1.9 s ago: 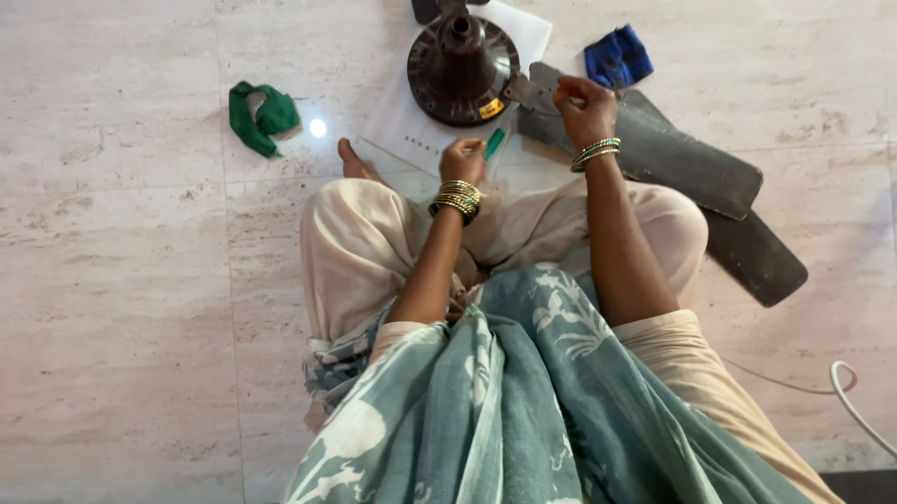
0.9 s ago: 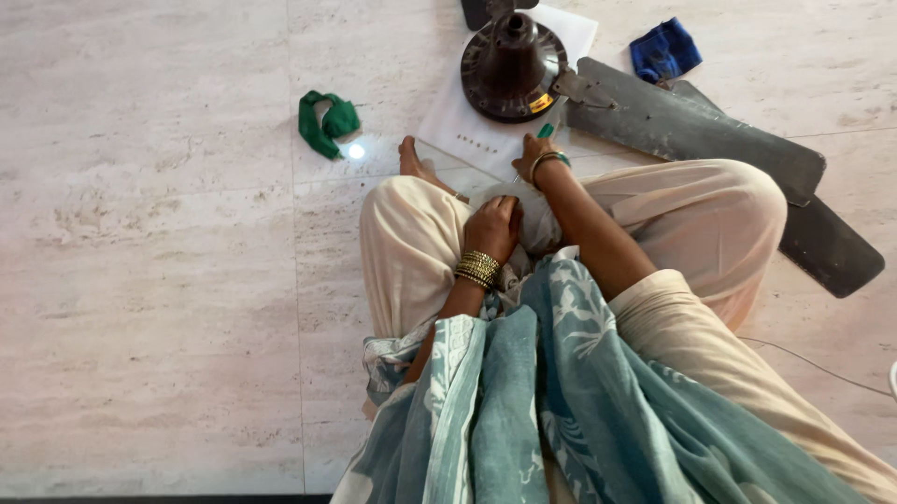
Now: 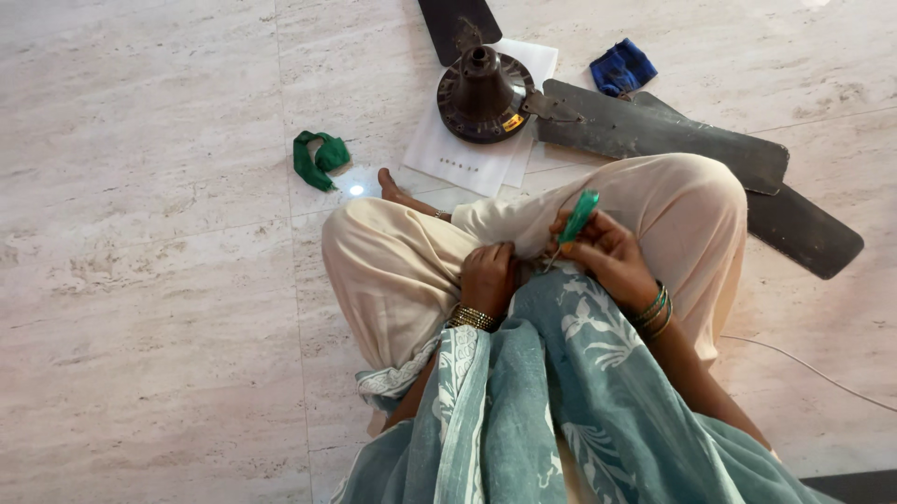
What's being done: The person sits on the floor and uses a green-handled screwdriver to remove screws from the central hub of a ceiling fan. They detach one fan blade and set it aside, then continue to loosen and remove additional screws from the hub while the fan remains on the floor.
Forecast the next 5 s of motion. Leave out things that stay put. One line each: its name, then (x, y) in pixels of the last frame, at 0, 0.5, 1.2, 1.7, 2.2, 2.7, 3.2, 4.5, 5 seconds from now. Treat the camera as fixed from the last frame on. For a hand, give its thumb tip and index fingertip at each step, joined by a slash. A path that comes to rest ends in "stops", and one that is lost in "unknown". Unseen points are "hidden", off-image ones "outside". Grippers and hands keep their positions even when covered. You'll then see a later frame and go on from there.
green-handled screwdriver: (573, 227) (571, 275) (664, 287) (639, 324) (697, 172) (534, 80) (521, 94) stops
left hand: (515, 260)/(511, 245) (459, 286)/(455, 282) (344, 279)/(340, 269) (468, 227)/(468, 223) (456, 231)/(452, 226) (502, 132)/(500, 127) stops
right hand: (568, 246)/(561, 216) (563, 290)/(555, 271) (642, 296)/(645, 286) (626, 346)/(608, 325) (686, 160)/(680, 151) (530, 76)/(543, 53) (518, 96)/(526, 72) (523, 98)/(521, 71) (518, 96)/(518, 67)

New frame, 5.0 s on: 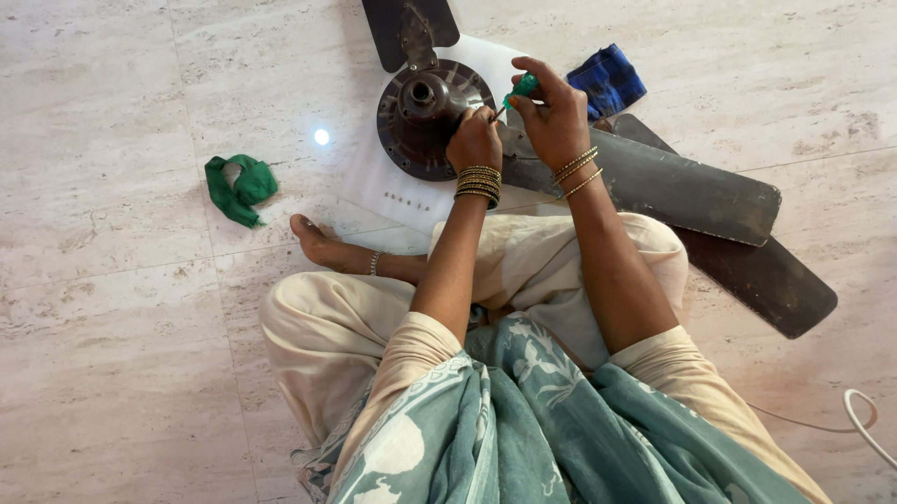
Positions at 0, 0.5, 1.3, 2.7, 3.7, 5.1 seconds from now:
green-handled screwdriver: (514, 95) (515, 95) (510, 96) (503, 96) (518, 107) (494, 109)
left hand: (495, 118)/(492, 119) (494, 119)/(490, 116) (506, 119)/(498, 94) (508, 103)/(505, 87) (502, 177)/(476, 182) (498, 160)/(511, 173)
right hand: (513, 97)/(515, 60) (514, 97)/(516, 62) (513, 98)/(506, 57) (506, 90)/(504, 72) (533, 104)/(537, 75) (502, 106)/(496, 79)

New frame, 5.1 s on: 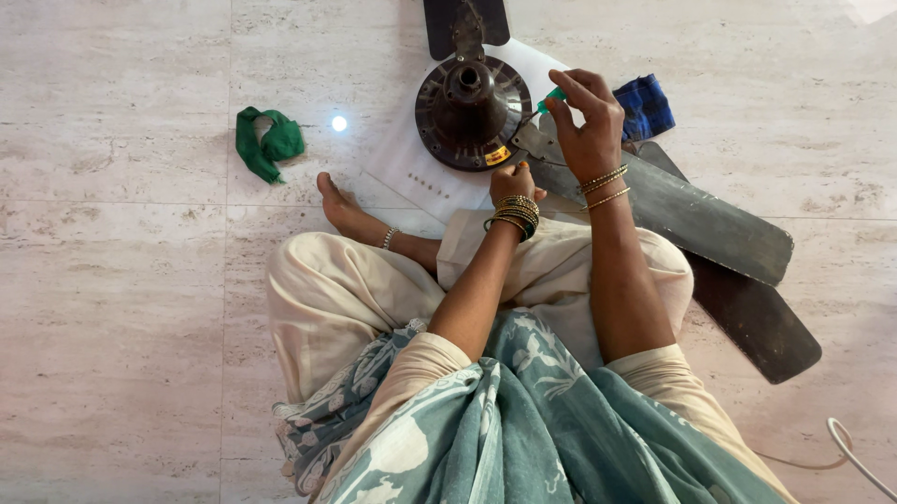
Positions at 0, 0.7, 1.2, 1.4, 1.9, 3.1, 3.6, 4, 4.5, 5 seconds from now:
green-handled screwdriver: (545, 102) (543, 99) (542, 100) (539, 101) (545, 104) (603, 136) (555, 97) (586, 88) (592, 169) (594, 161)
left hand: (524, 159)/(533, 174) (524, 161)/(531, 172) (522, 160)/(531, 171) (522, 160)/(530, 171) (525, 160)/(527, 167) (534, 177)/(535, 178) (534, 185)/(524, 179) (536, 176)/(535, 172) (524, 157)/(525, 153) (527, 163)/(530, 173)
right hand: (553, 101)/(555, 72) (546, 90)/(550, 65) (549, 85)/(555, 65) (538, 97)/(548, 73) (551, 89)/(554, 67) (626, 72)/(632, 64) (533, 98)/(535, 83) (565, 63)/(567, 63) (584, 119)/(577, 110) (576, 117)/(579, 109)

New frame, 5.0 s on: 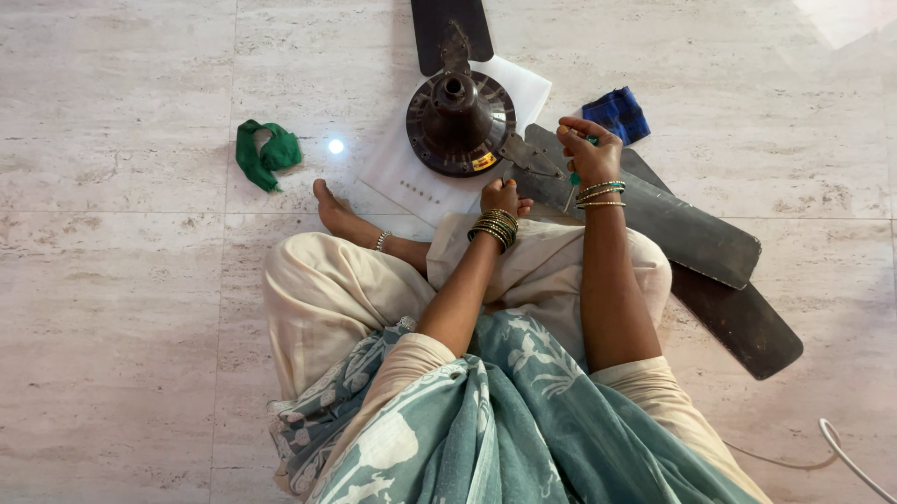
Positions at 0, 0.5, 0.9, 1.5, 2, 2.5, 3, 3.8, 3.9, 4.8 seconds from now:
green-handled screwdriver: (576, 171) (567, 144) (542, 140) (521, 147) (519, 149) (517, 151) (522, 144) stops
left hand: (513, 176)/(516, 186) (508, 176)/(514, 188) (510, 177)/(515, 191) (510, 176)/(516, 189) (514, 173)/(517, 185) (517, 174)/(521, 182) (523, 177)/(526, 176) (519, 173)/(516, 165) stops
right hand: (558, 130)/(561, 122) (540, 126)/(540, 118) (522, 132)/(522, 125) (506, 143)/(506, 135) (505, 151)/(502, 141) (502, 151)/(499, 142) (507, 147)/(507, 137) stops

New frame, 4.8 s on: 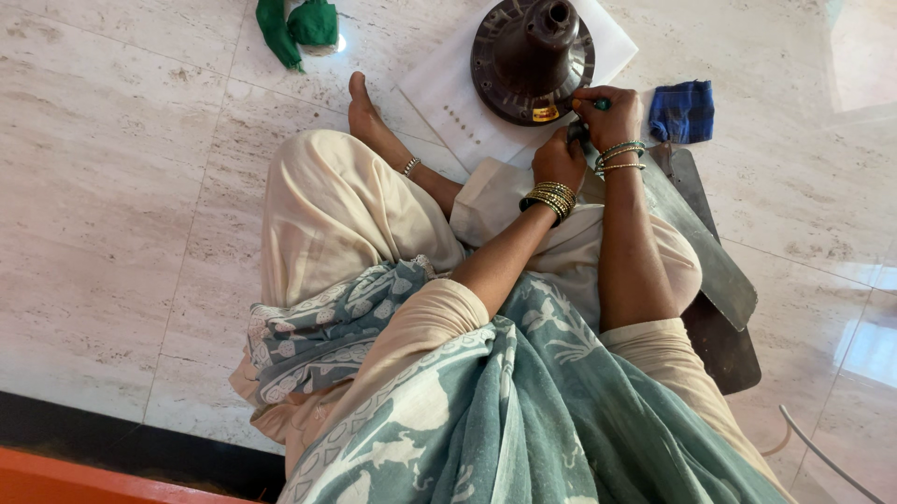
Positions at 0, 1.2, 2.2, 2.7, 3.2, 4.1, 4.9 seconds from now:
left hand: (578, 140)/(576, 133) (577, 139)/(571, 133) (572, 144)/(570, 148) (571, 144)/(573, 144) (570, 145)/(570, 150) (564, 147)/(567, 148) (560, 150)/(563, 148)

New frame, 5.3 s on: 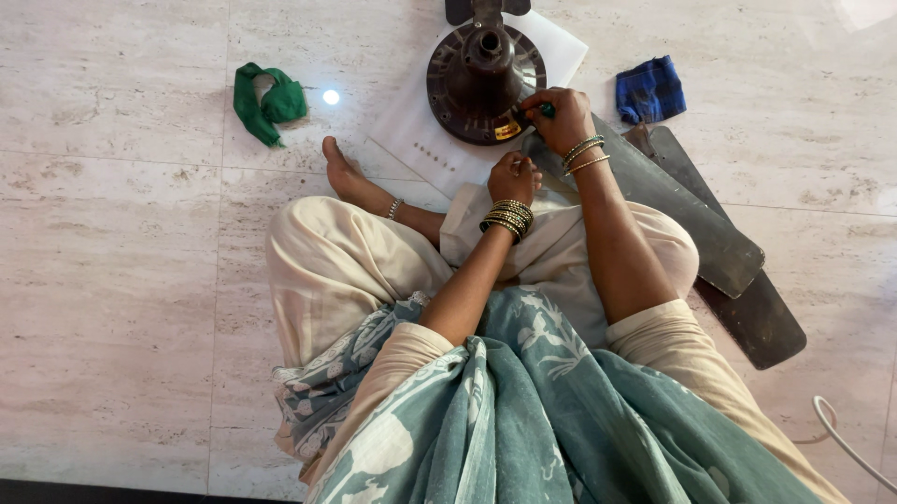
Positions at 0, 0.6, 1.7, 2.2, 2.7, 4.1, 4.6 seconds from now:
green-handled screwdriver: (541, 111) (541, 113) (547, 109) (555, 109) (551, 116) (559, 119) (551, 117)
left hand: (528, 158)/(532, 158) (527, 156)/(534, 156) (528, 155)/(532, 152) (528, 153)/(532, 154) (531, 156)/(532, 155) (539, 157)/(544, 157) (559, 169)/(535, 142)
right hand: (529, 114)/(525, 103) (529, 118)/(524, 106) (533, 114)/(529, 92) (535, 107)/(538, 96) (533, 116)/(533, 105) (542, 120)/(545, 112) (535, 114)/(536, 108)

